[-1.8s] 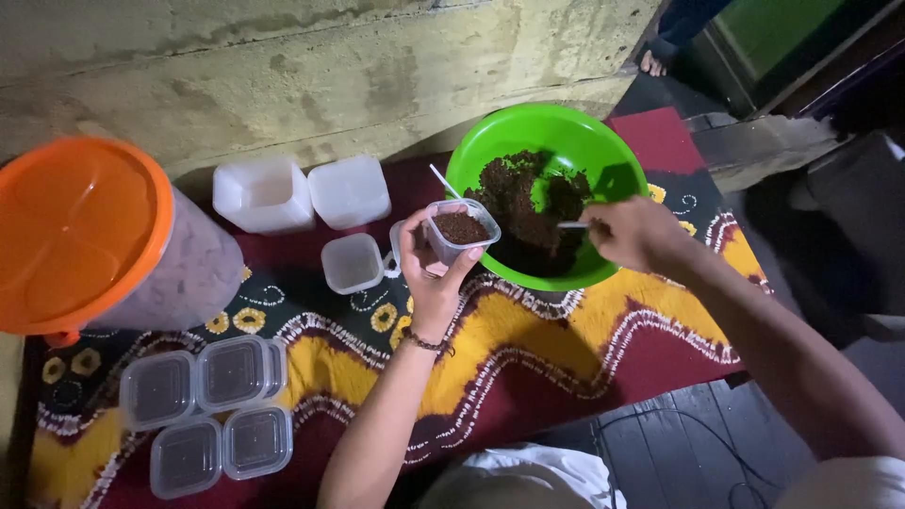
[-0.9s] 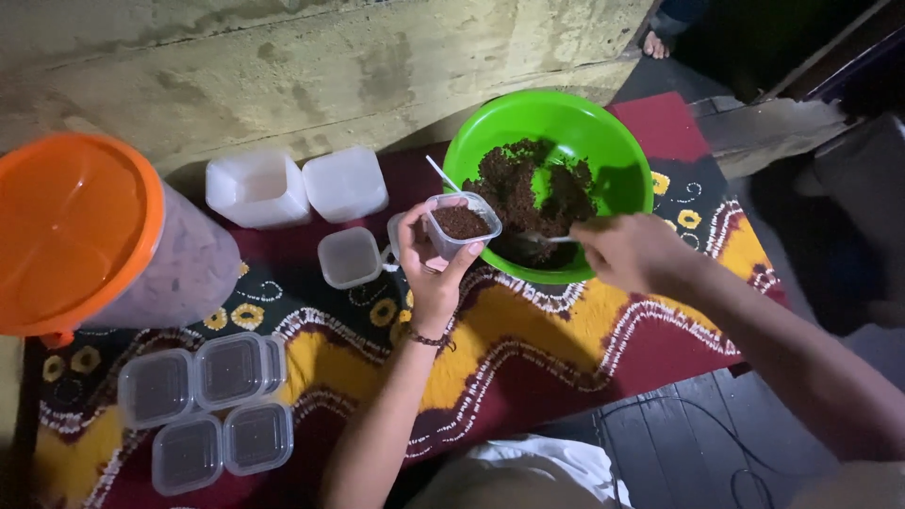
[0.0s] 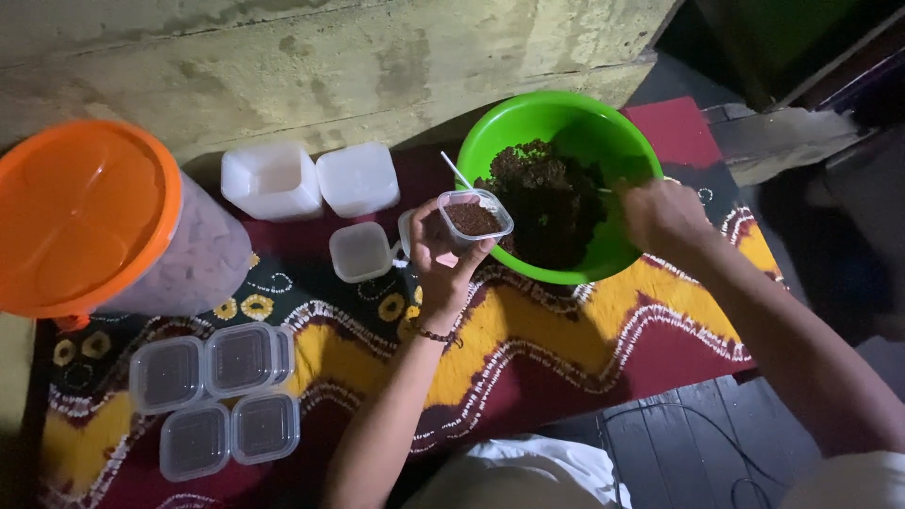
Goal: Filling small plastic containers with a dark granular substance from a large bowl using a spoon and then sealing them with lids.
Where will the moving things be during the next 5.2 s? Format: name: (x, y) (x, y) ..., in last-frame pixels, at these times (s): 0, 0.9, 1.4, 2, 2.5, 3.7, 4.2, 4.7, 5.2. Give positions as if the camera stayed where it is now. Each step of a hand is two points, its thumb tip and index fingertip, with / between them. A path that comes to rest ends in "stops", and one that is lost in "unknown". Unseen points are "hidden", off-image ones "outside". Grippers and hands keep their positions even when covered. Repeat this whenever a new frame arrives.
small clear tub of dark granules: (474, 221) (475, 221) (482, 219) (503, 228) (500, 229) (507, 238) (509, 241) (514, 242) (520, 244)
metal spoon: (605, 191) (586, 221) (596, 207) (580, 195) (556, 215) (558, 242) (558, 238) (558, 229) (564, 233)
left hand: (494, 238)/(448, 199) (501, 246)/(448, 198) (498, 246)/(454, 201) (515, 258)/(479, 212) (509, 257)/(476, 212) (514, 276)/(480, 215) (522, 278)/(482, 224) (523, 282)/(484, 222) (526, 285)/(491, 225)
right hand: (623, 224)/(634, 227) (600, 224)/(598, 207) (618, 206)/(613, 208) (609, 193)/(600, 196) (578, 211)/(580, 220) (601, 235)/(597, 254) (581, 233)/(584, 248) (586, 224)/(588, 238) (595, 233)/(601, 237)

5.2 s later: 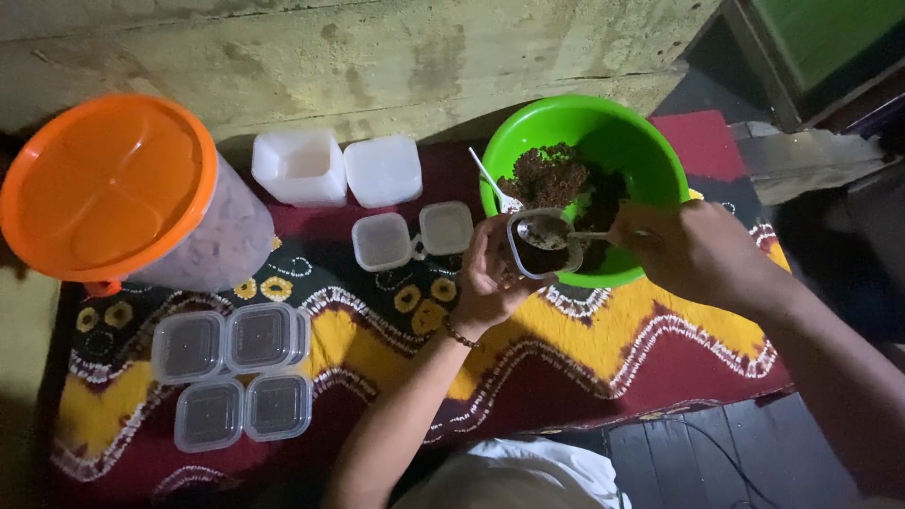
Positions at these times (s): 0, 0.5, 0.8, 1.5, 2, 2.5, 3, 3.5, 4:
small clear tub of dark granules: (543, 243) (536, 239) (534, 240) (523, 230) (523, 228) (532, 237) (502, 246) (505, 256) (509, 255)
metal spoon: (588, 235) (582, 242) (582, 249) (572, 236) (581, 228) (603, 212) (575, 214) (569, 221) (569, 220)
left hand: (546, 284)/(515, 223) (542, 282)/(506, 217) (539, 278)/(504, 219) (543, 248)/(491, 216) (543, 259)/(490, 215) (536, 269)/(526, 211) (463, 234)/(494, 208) (470, 234)/(505, 223) (472, 233)/(506, 218)
right hand: (620, 237)/(625, 241) (609, 245)/(605, 253) (610, 250)/(604, 261) (594, 242)/(586, 244) (611, 231)/(608, 236) (631, 219)/(644, 197) (594, 219)/(597, 218) (595, 203)/(601, 195) (591, 204)/(601, 197)

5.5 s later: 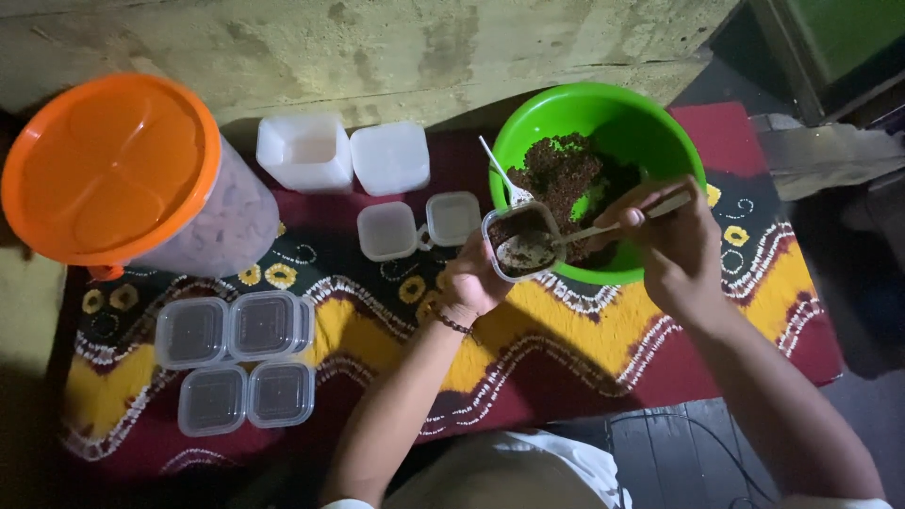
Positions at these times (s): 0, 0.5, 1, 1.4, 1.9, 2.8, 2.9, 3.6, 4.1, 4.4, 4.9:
small clear tub of dark granules: (522, 242) (516, 226) (514, 213) (516, 212) (518, 212) (516, 213) (516, 213) (520, 214) (529, 214) (538, 216) (540, 214)
metal spoon: (594, 230) (659, 166) (647, 154) (626, 157) (627, 158) (655, 155) (658, 155) (665, 164) (667, 153) (633, 163) (608, 190)
left hand: (484, 247)/(508, 217) (493, 248)/(517, 199) (504, 231)/(498, 179) (506, 229)/(498, 175) (508, 231)/(499, 176) (505, 231)/(503, 179) (506, 233)/(505, 181) (506, 239)/(512, 186) (519, 243)/(519, 187) (531, 247)/(519, 189) (542, 241)/(519, 189)
right hand: (621, 212)/(628, 205) (708, 143)/(716, 148) (673, 138)/(669, 139) (642, 139)/(632, 150) (642, 145)/(628, 151) (697, 129)/(689, 133) (692, 129)/(689, 134) (692, 139)/(677, 148) (710, 121)/(695, 129) (662, 135)/(651, 141) (629, 187)/(616, 182)

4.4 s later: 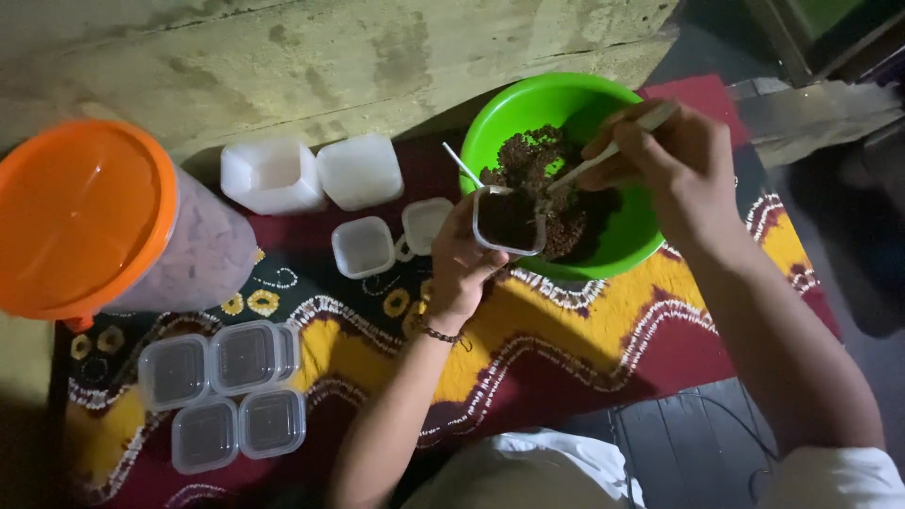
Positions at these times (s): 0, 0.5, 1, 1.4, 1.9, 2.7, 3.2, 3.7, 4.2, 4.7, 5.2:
small clear tub of dark granules: (508, 222) (511, 219) (508, 224) (516, 251) (518, 264) (522, 260) (521, 260) (515, 253) (510, 235) (510, 230) (485, 214)
metal spoon: (594, 161) (570, 195) (542, 246) (591, 193) (585, 231) (582, 226) (580, 233) (579, 236) (583, 230) (584, 209) (612, 229)
left hand: (502, 256)/(487, 194) (514, 247)/(487, 194) (506, 256)/(477, 198) (488, 276)/(515, 216) (482, 283)/(522, 237) (494, 293)/(522, 230) (515, 286)/(529, 237) (499, 283)/(510, 227) (503, 271)/(488, 197) (509, 270)/(484, 190) (488, 246)/(457, 183)
right hand: (619, 131)/(610, 137) (588, 189)/(572, 187) (578, 265)/(543, 270) (648, 173)/(639, 162) (622, 213)/(616, 211) (613, 213)/(605, 201) (608, 211)/(593, 212) (599, 214)/(588, 210) (608, 213)/(596, 207) (620, 192)/(618, 180) (616, 233)/(603, 232)

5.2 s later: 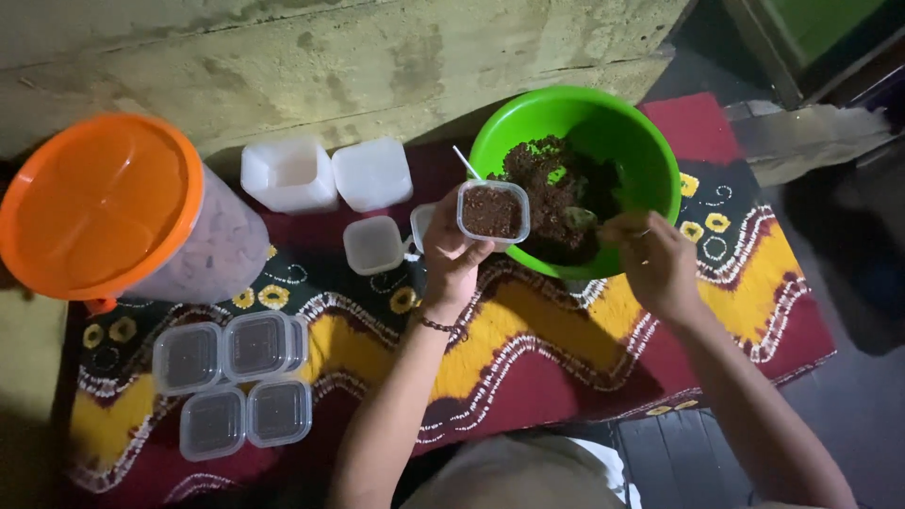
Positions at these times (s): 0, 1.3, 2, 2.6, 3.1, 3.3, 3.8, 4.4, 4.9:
small clear tub of dark granules: (492, 213) (463, 339) (465, 342) (458, 347) (444, 341) stops
metal spoon: (611, 232) (597, 248) stops
clear square plastic lid: (423, 226) (423, 226) (423, 226) (423, 226) (423, 226) (423, 226) (423, 226) (446, 229) (448, 232)
left hand: (495, 240)/(466, 183) (469, 379)/(440, 320) (466, 384)/(442, 327) (452, 383)/(435, 327) (442, 376)/(422, 316) (449, 379)/(427, 316) (433, 282)/(419, 261) (432, 266)/(433, 256) (424, 263)/(433, 260)
right hand: (615, 234)/(603, 232) (593, 286)/(596, 255) (485, 390)/(477, 300) (489, 360)/(466, 305) (454, 287)/(441, 258) (474, 281)/(451, 263) (472, 285)/(450, 260) (464, 280)/(457, 257) (473, 267)/(456, 260)

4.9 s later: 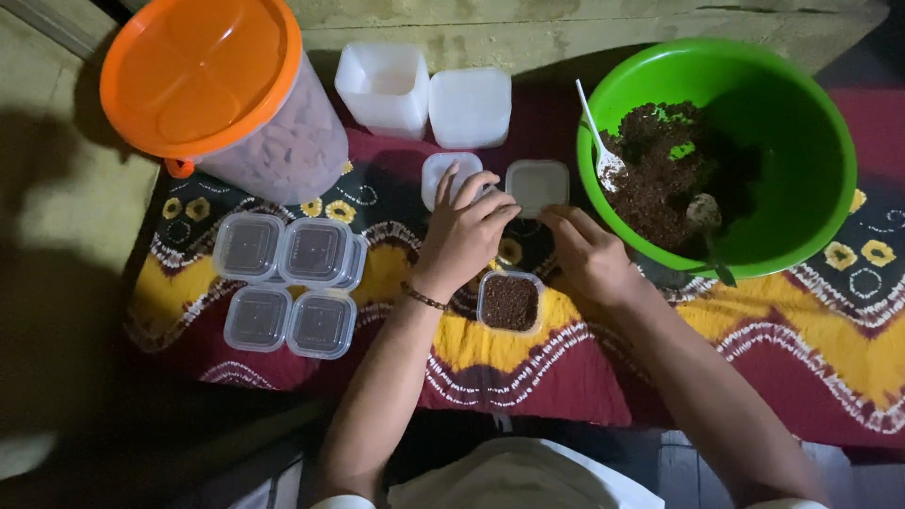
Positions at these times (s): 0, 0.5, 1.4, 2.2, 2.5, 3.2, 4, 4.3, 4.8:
clear square plastic lid: (537, 188) (537, 188) (537, 223) (546, 242) (544, 245) (536, 250) (555, 228) (548, 227) (545, 226)
left hand: (506, 214)/(516, 212) (506, 206)/(517, 204) (504, 207)/(512, 209) (517, 227)/(516, 224) (516, 230)/(515, 233) (506, 224)/(508, 224) (542, 259)/(535, 191) (528, 256)/(528, 190) (507, 231)/(506, 194)
right hand: (562, 229)/(544, 217) (553, 220)/(548, 211) (571, 233)/(569, 225) (587, 250)/(585, 251) (588, 247)/(580, 250) (541, 299)/(565, 242) (553, 268)/(633, 214) (546, 270)/(587, 223) (572, 248)/(590, 222)

